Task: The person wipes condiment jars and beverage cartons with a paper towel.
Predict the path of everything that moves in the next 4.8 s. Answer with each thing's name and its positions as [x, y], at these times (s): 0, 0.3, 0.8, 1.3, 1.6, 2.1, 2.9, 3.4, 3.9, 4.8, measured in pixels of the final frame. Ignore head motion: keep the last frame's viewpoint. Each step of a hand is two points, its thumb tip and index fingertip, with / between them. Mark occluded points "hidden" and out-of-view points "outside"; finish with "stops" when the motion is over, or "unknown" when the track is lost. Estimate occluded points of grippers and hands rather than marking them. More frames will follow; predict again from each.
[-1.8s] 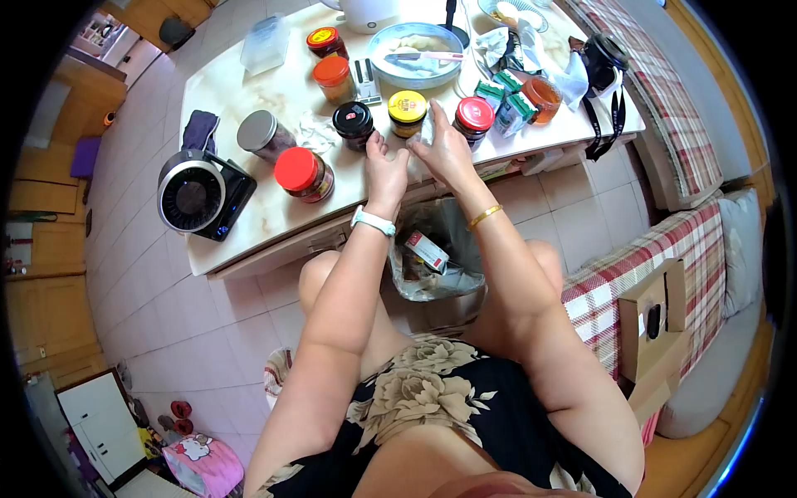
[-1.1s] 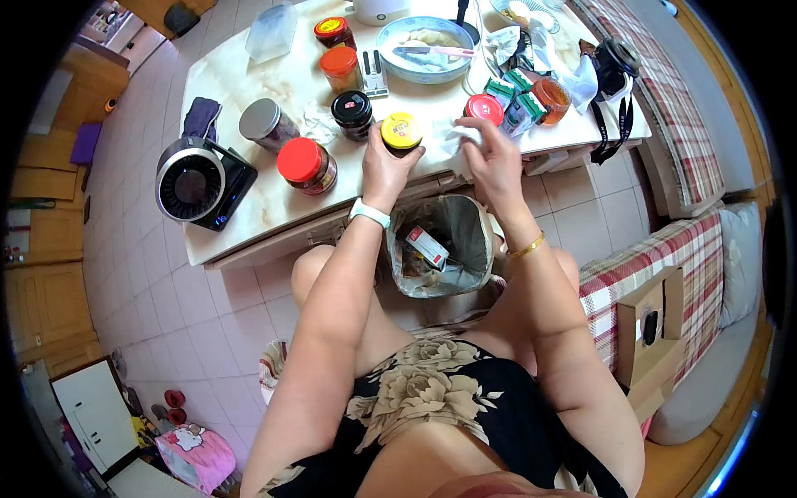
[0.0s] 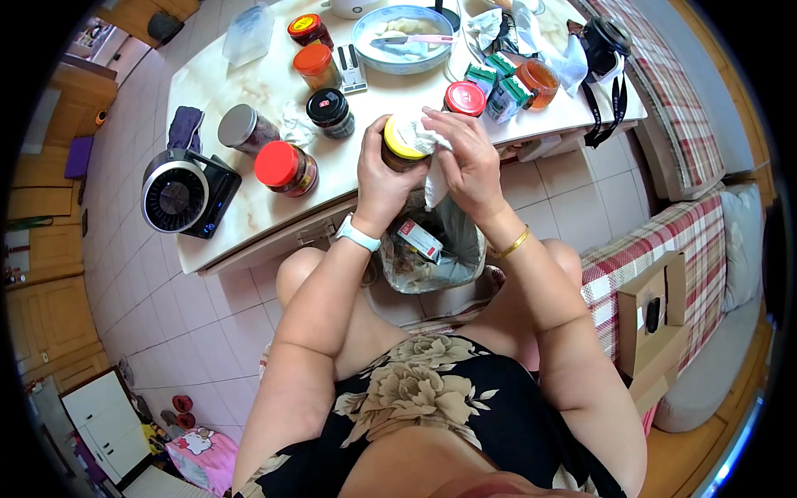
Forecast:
yellow-lidded sauce jar: [402, 143] [414, 148] [416, 146] [403, 162] [417, 145] [401, 136] [413, 142] [403, 163] [317, 199] [365, 147]
white paper towel: [431, 152] [434, 136] [468, 142] [400, 142] [453, 159] [449, 148] [432, 189] [407, 100] [389, 98] [389, 98]
crumpled white paper towel: [296, 124] [296, 124] [296, 124] [296, 124] [296, 124] [296, 124] [296, 124] [296, 124] [286, 125] [446, 129]
left hand: [429, 161]/[394, 119] [433, 167]/[400, 120] [440, 167]/[411, 119] [436, 170]/[409, 125] [442, 168]/[412, 124] [416, 141]/[402, 121] [437, 163]/[401, 117] [428, 178]/[377, 129] [364, 205]/[264, 165] [393, 157]/[337, 122]
right hand: [441, 152]/[429, 122] [454, 137]/[443, 117] [497, 122]/[486, 112] [422, 168]/[404, 148] [473, 123]/[452, 120] [476, 128]/[458, 116] [439, 143]/[429, 130] [410, 124]/[412, 100] [288, 116]/[286, 117] [459, 97]/[454, 83]

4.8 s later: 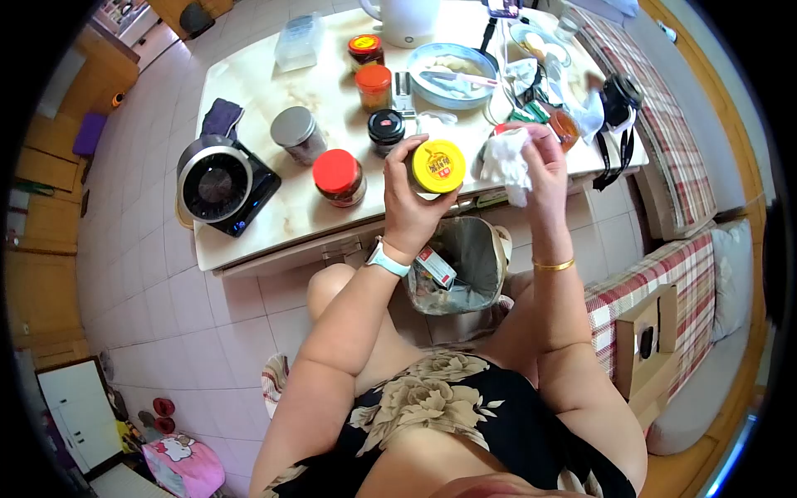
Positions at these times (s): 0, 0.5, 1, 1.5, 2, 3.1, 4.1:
yellow-lidded sauce jar: [436, 168] [480, 171] [477, 175] [483, 188] [491, 195] [468, 172] [470, 174]
crumpled white paper towel: [506, 164] [506, 198] [519, 188] [512, 187] [515, 184] [512, 198] [502, 206]
left hand: [458, 182]/[420, 141] [489, 186]/[480, 145] [487, 193]/[475, 149] [484, 203]/[487, 160] [492, 213]/[498, 170] [477, 189]/[465, 146] [481, 193]/[469, 150]
right hand: [523, 139]/[520, 127] [501, 175]/[504, 175] [523, 167]/[523, 164] [503, 181]/[510, 176] [509, 181]/[518, 178] [513, 166]/[507, 169] [486, 193]/[490, 192]

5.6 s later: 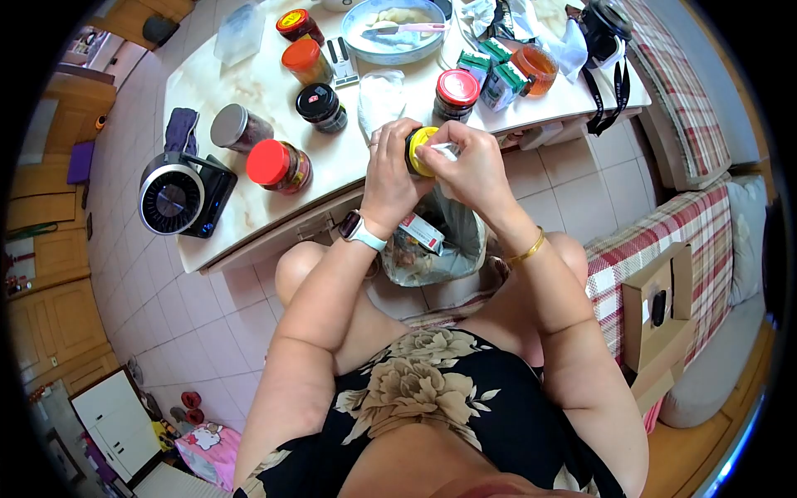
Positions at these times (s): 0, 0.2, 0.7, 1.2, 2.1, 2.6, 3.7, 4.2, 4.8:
yellow-lidded sauce jar: [421, 151] [434, 165] [427, 155] [423, 156] [422, 161] [422, 149] [366, 125] [393, 131] [389, 116]
crumpled white paper towel: [442, 152] [454, 139] hidden hidden hidden [444, 126] [401, 128] [417, 185] [422, 171]
left hand: [434, 169]/[420, 126] [443, 177]/[435, 133] [443, 177]/[423, 129] [437, 177]/[421, 129] [439, 182]/[426, 135] [434, 175]/[417, 127] [375, 128]/[383, 115] [426, 149]/[389, 114] [391, 132]/[382, 102]
right hand: [424, 150]/[437, 144] [436, 134]/[448, 132] [440, 136]/[445, 128] [433, 147]/[433, 139] [432, 146]/[431, 136] [457, 124]/[456, 103] [412, 165]/[393, 141] [432, 131]/[409, 127] [425, 131]/[411, 139]

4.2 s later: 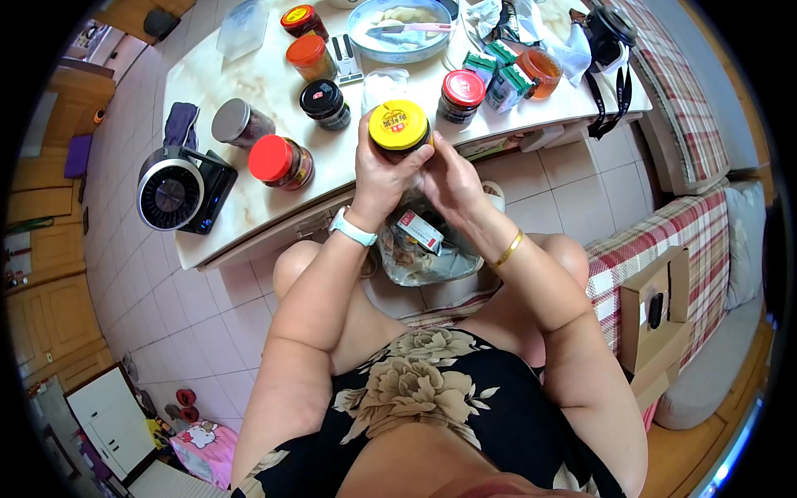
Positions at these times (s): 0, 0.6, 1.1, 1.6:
crumpled white paper towel: [421, 184] [427, 171] [440, 175] [466, 140]
left hand: [433, 148]/[396, 113] [398, 130]/[388, 100] [399, 135]/[405, 102] [405, 134]/[414, 108]
right hand: [437, 131]/[415, 126] [431, 130]/[416, 138] [441, 121]/[420, 125] [484, 98]/[460, 110]

